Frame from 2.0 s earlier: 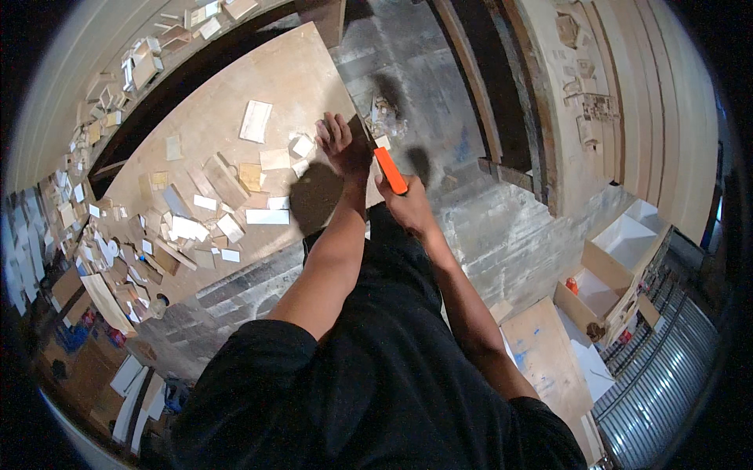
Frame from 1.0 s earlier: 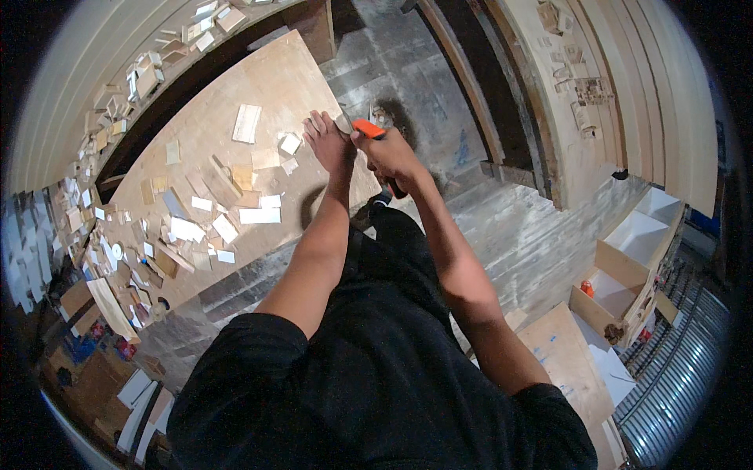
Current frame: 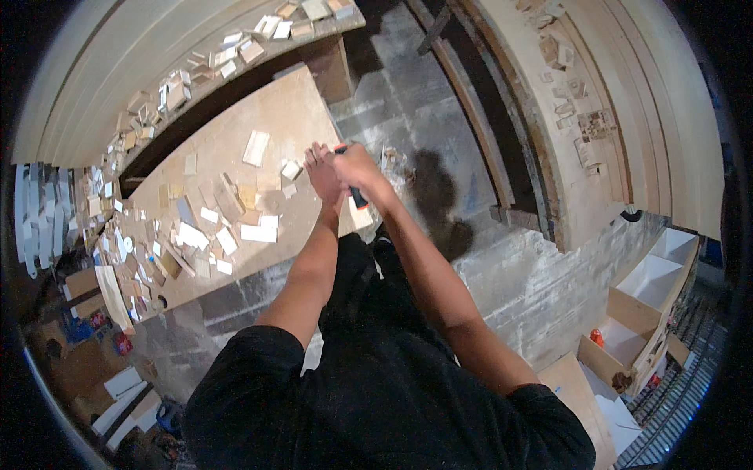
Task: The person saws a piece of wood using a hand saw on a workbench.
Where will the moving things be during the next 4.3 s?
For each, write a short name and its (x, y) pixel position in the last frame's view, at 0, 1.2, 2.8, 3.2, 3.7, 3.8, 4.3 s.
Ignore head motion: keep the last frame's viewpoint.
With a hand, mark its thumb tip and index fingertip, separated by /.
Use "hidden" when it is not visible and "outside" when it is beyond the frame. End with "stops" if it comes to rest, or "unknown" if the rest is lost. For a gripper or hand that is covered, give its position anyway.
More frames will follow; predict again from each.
hand saw with orange handle: (342, 152) (337, 161) (335, 168) (344, 168) (346, 169) (346, 169) (364, 203)
small pale wood strip: hidden (345, 157) hidden hidden hidden hidden (363, 174)
right hand: (322, 148)/(336, 170) (336, 161)/(350, 180) (343, 163)/(356, 194) (336, 183)/(355, 198) (339, 184)/(351, 204) (339, 186)/(352, 205) (355, 213)/(367, 232)

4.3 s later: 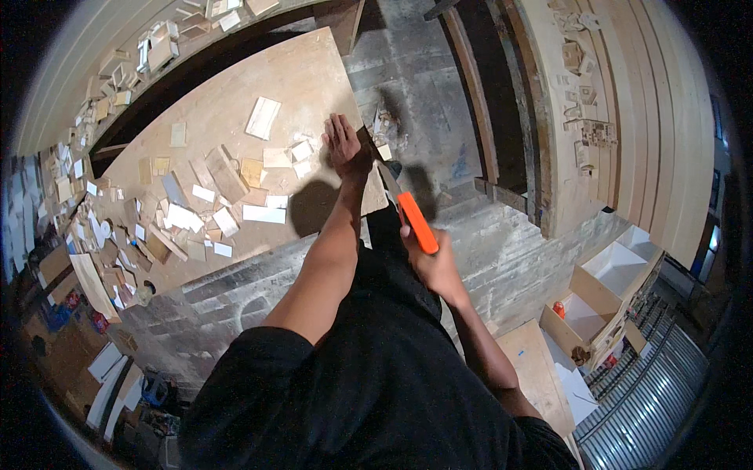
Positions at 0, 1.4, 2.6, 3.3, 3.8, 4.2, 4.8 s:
hand saw with orange handle: (402, 199) (394, 191) (400, 194) (385, 168) (389, 166) (395, 171) (384, 166)
right hand: (395, 211)/(401, 227) (392, 218)/(402, 237) (399, 218)/(404, 237) (379, 190)/(387, 208) (390, 192)/(400, 212) (399, 197)/(405, 216) (381, 190)/(390, 211)

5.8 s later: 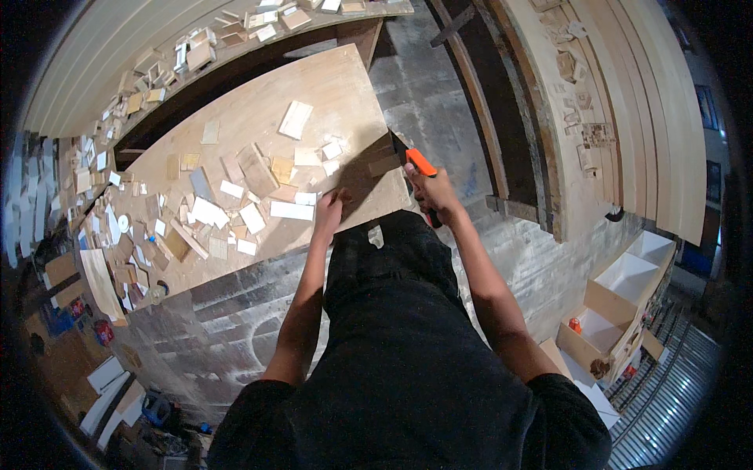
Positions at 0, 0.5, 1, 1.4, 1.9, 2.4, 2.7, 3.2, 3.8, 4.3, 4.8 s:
hand saw with orange handle: (409, 155) (405, 149) (408, 153) (410, 175) (411, 180) (422, 160) (424, 175) (413, 166) (417, 178) (414, 175) (410, 170)
small pale wood strip: (384, 166) (384, 166) (393, 161) (403, 160) stops
left hand: (342, 188)/(347, 196) (328, 191)/(333, 189) (380, 135)/(376, 135) (378, 141)/(371, 134) (374, 140)/(366, 129) (385, 143)/(370, 134) stops
right hand: (404, 167)/(415, 183) (400, 147)/(409, 161) (404, 165)/(412, 178) (404, 203)/(416, 223) (404, 208)/(418, 226) (429, 189)/(435, 208) (423, 203)/(433, 225) (413, 193)/(423, 212) (416, 208)/(425, 227) (412, 204)/(421, 220) (410, 199)/(417, 214)

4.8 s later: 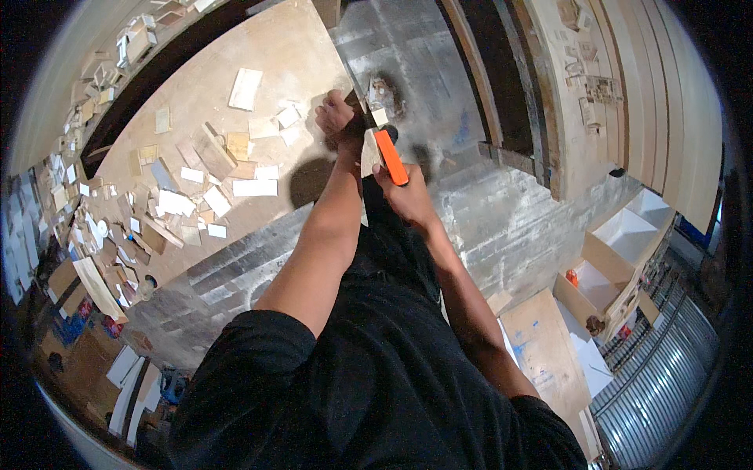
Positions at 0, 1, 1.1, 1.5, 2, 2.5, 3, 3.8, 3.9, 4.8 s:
hand saw with orange handle: (380, 135) (380, 128) (388, 146) (383, 131) (376, 119) (377, 125) (384, 138) (398, 108) (432, 86) (388, 102)
left hand: (355, 101)/(341, 92) (355, 104)/(342, 98) (353, 103)/(341, 96) (357, 101)/(345, 94) (355, 105)/(342, 98) (356, 103)/(340, 95) (351, 103)/(338, 97) (352, 108)/(345, 96) (350, 109)/(344, 96) (341, 110)/(340, 98)
right hand: (380, 170)/(390, 186) (379, 161)/(389, 182) (389, 179)/(402, 201) (377, 160)/(389, 178) (371, 145)/(387, 168) (375, 158)/(391, 178) (381, 173)/(400, 196) (415, 148)/(422, 181) (437, 123)/(439, 152) (375, 124)/(381, 127)

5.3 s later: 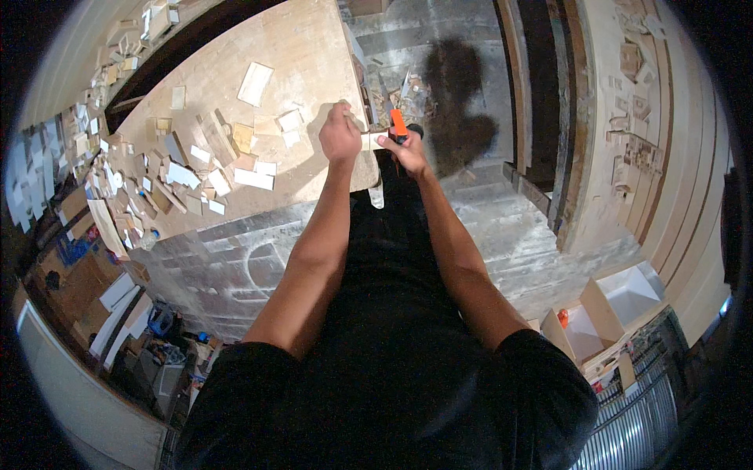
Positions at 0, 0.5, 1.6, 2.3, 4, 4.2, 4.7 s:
hand saw with orange handle: (397, 116) (404, 122) (420, 130) (411, 119) (415, 121) (407, 123) (403, 122)
small pale wood strip: (372, 141) (373, 138) (386, 126) (381, 142) (380, 150) stops
left hand: (346, 117)/(347, 106) (347, 111)/(347, 103) (376, 144)/(372, 136) (356, 153)/(367, 141) stops
right hand: (379, 138)/(384, 137) (388, 132)/(396, 138) (406, 127)/(405, 126) (401, 136)/(400, 129) (402, 147)/(403, 139) (387, 144)/(395, 137) (383, 147)/(387, 140)

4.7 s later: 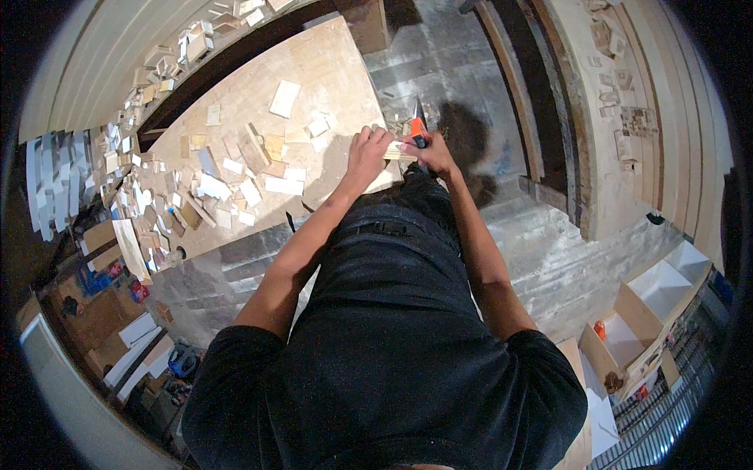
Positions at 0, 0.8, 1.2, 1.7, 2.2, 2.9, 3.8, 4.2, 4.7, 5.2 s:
hand saw with orange handle: (418, 123) (419, 132) (441, 124) (416, 126) (398, 137) (383, 122) (392, 137) (393, 147) (399, 171) (395, 164)
small pale wood strip: (399, 150) (398, 159) (390, 144) (389, 142) (388, 143) (390, 143) (394, 138) stops
left hand: (381, 150)/(391, 139) (387, 166)/(388, 153) (388, 156)/(385, 135) (383, 153)/(384, 135) (385, 150)/(390, 136) (386, 151)/(388, 136) (382, 148)/(384, 132) (384, 114)/(367, 96) (373, 118)/(365, 99) (380, 121)/(370, 99)
right hand: (403, 147)/(405, 143) (416, 148)/(420, 150) (429, 138)/(431, 141) (411, 154)/(419, 161) (404, 163)/(410, 178) (380, 140)/(388, 152) (397, 163)/(403, 176) (390, 183)/(401, 200) (385, 213)/(410, 234) (379, 199)/(395, 221)

